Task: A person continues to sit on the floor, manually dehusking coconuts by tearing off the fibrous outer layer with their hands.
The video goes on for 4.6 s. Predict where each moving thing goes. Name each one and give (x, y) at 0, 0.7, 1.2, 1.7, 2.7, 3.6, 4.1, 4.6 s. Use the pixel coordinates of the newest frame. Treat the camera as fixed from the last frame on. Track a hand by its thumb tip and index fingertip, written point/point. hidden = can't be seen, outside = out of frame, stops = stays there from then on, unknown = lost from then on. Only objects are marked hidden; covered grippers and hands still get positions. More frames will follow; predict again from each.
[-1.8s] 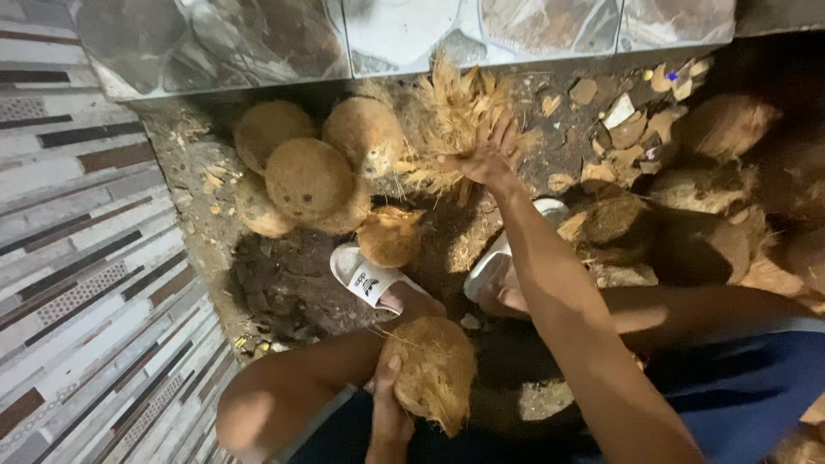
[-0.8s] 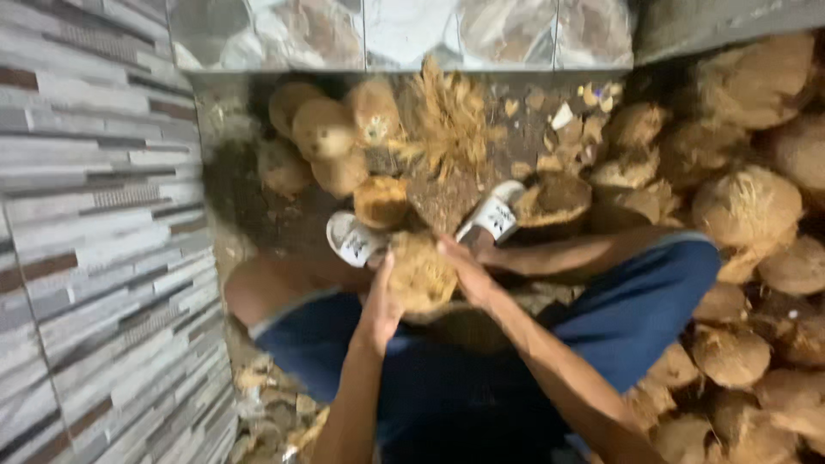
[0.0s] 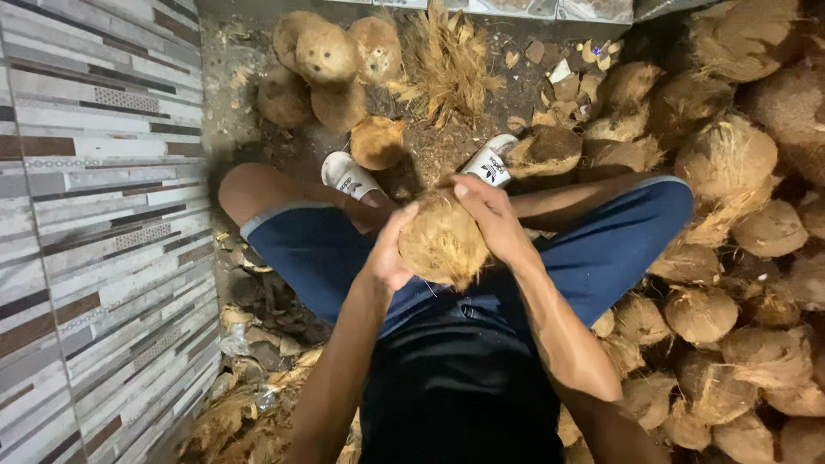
fibrous brown coconut: (442, 238) (443, 239) (450, 236) (449, 235) (455, 231) (449, 226) (444, 222) (460, 232)
left hand: (416, 201)/(443, 207) (423, 203)/(447, 210) (429, 198)/(457, 208) (430, 203)/(453, 209) (422, 207)/(452, 206) (411, 207)/(447, 202) (404, 208)/(434, 200) (445, 209)/(457, 209)
right hand: (460, 195)/(439, 184) (469, 272)/(463, 254) (486, 240)/(480, 245) (487, 265)/(477, 263) (499, 228)/(481, 241) (479, 223)/(470, 232) (474, 239)/(456, 229) (499, 236)/(482, 254)

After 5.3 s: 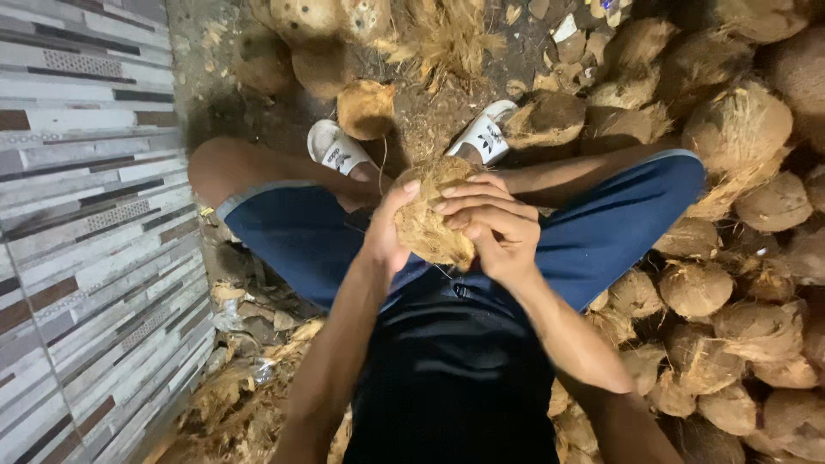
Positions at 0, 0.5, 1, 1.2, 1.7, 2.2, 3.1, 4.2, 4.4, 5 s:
left hand: (418, 182)/(443, 180) (415, 182)/(439, 179) (405, 227)/(434, 190) (415, 184)/(438, 193) (429, 184)/(444, 188) (426, 184)/(443, 197) (409, 173)/(431, 183) (410, 188)/(423, 160) (412, 195)/(436, 168) (414, 174)/(434, 170)
right hand: (463, 234)/(449, 233) (472, 205)/(456, 228) (455, 260)/(441, 235) (447, 259)/(440, 242) (473, 242)/(459, 253) (462, 269)/(442, 266) (445, 263)/(434, 243) (460, 282)/(441, 249) (450, 267)/(439, 255) (483, 203)/(463, 218)

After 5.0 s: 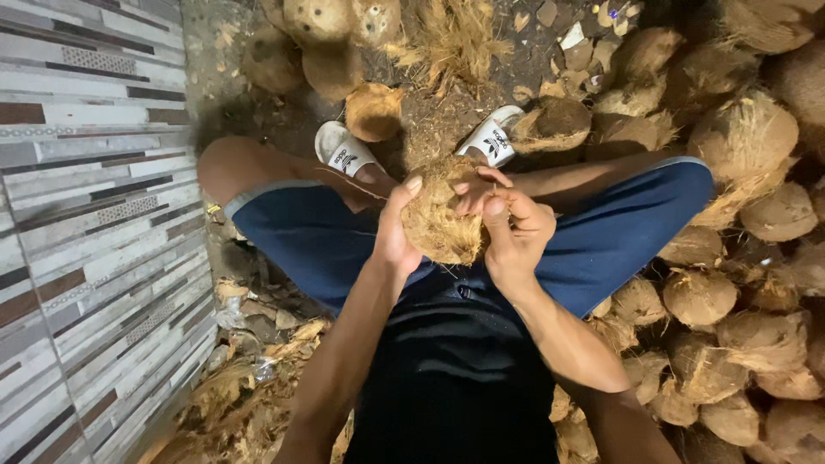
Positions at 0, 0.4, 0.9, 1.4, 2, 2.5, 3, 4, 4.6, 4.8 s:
fibrous brown coconut: (443, 210) (439, 220) (442, 224) (441, 227) (422, 206) (433, 199) (402, 204) (416, 262) stops
small strip of husk fiber: hidden hidden hidden (519, 160) (508, 139) (470, 138) (419, 117) outside hidden hidden
left hand: (424, 176)/(443, 173) (418, 184)/(442, 186) (423, 185)/(442, 187) (420, 192)/(442, 201) (373, 159)/(413, 152) (359, 148)/(414, 132) (370, 142)/(427, 155) (364, 221)/(365, 205) (374, 223)/(379, 211) (392, 225)/(389, 216)
right hand: (493, 204)/(472, 218) (460, 243)/(451, 234) (501, 197)/(484, 212) (544, 155)/(525, 173) (520, 149)/(501, 143) (471, 139)/(458, 147) (435, 114)/(419, 123) outside (406, 29)/outside (399, 49)/(437, 4)

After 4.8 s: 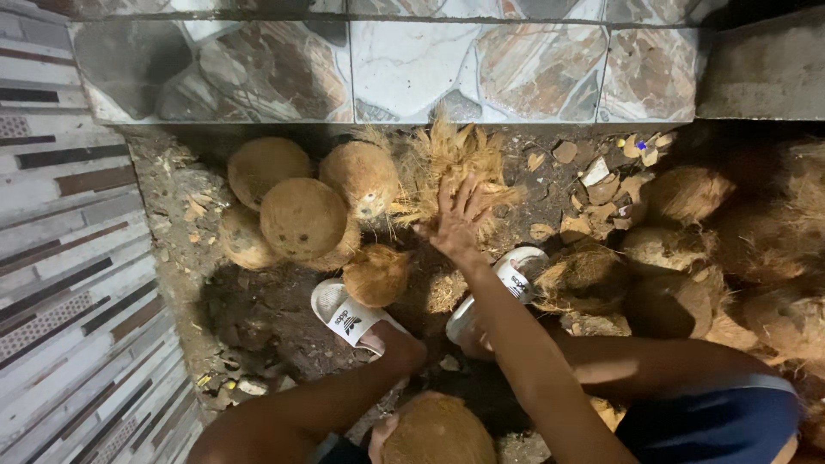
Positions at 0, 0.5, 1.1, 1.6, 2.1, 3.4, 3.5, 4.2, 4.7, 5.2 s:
fibrous brown coconut: (437, 432) (435, 429) outside outside outside outside outside outside outside outside
left hand: (408, 385)/(403, 369) (392, 397)/(411, 403) outside outside outside outside outside outside outside outside
right hand: (405, 227)/(445, 172) (432, 266)/(452, 223) outside/(486, 440) outside outside outside outside outside outside outside

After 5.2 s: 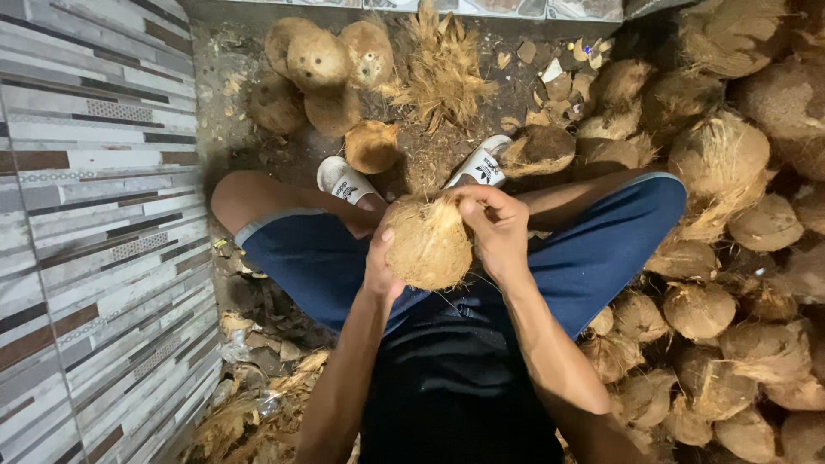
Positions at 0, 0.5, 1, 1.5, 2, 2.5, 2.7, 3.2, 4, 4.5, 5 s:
fibrous brown coconut: (428, 242) (433, 255) (440, 259) (435, 245) (430, 228) (434, 224) (435, 221) (442, 222) (443, 228) (439, 222) (429, 216)
left hand: (395, 229)/(408, 198) (403, 227)/(430, 214) (405, 237)/(432, 223) (408, 238)/(427, 203) (373, 229)/(426, 191) (402, 216)/(431, 203) (395, 213)/(426, 200) (410, 216)/(439, 202) (406, 213)/(438, 201) (395, 205)/(438, 193) (378, 197)/(419, 185)
right hand: (461, 204)/(458, 198) (451, 239)/(458, 218) (463, 234)/(464, 227) (472, 204)/(458, 214) (478, 227)/(464, 242) (481, 235)/(463, 247) (463, 243)/(448, 245) (487, 225)/(468, 248) (486, 224)/(464, 249) (530, 202)/(499, 216) (533, 176)/(501, 200)

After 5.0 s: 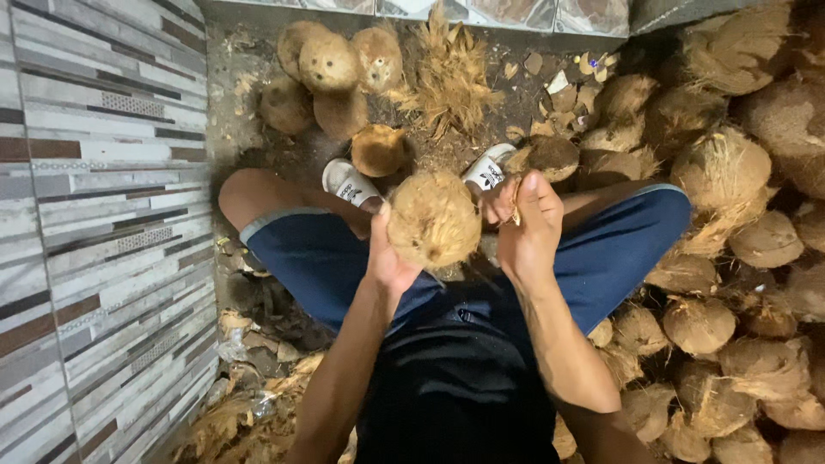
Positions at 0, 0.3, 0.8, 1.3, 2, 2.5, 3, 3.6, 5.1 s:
fibrous brown coconut: (433, 219) (413, 214) (398, 195) (407, 194) hidden hidden hidden (409, 174) (445, 246)
small strip of husk fiber: (517, 206) (454, 176) (431, 158) (458, 105) (470, 37) hidden hidden hidden hidden
left hand: (384, 199)/(425, 189) (355, 189)/(413, 182) (356, 170)/(383, 166) (370, 179)/(393, 175) unknown
right hand: (538, 182)/(506, 205) (471, 172)/(466, 184) (436, 158)/(427, 151) (448, 116)/(462, 105) (466, 41)/(479, 37) (414, 83)/(466, 65) (416, 111)/(453, 77) (445, 117)/(437, 126) (463, 288)/(456, 278)

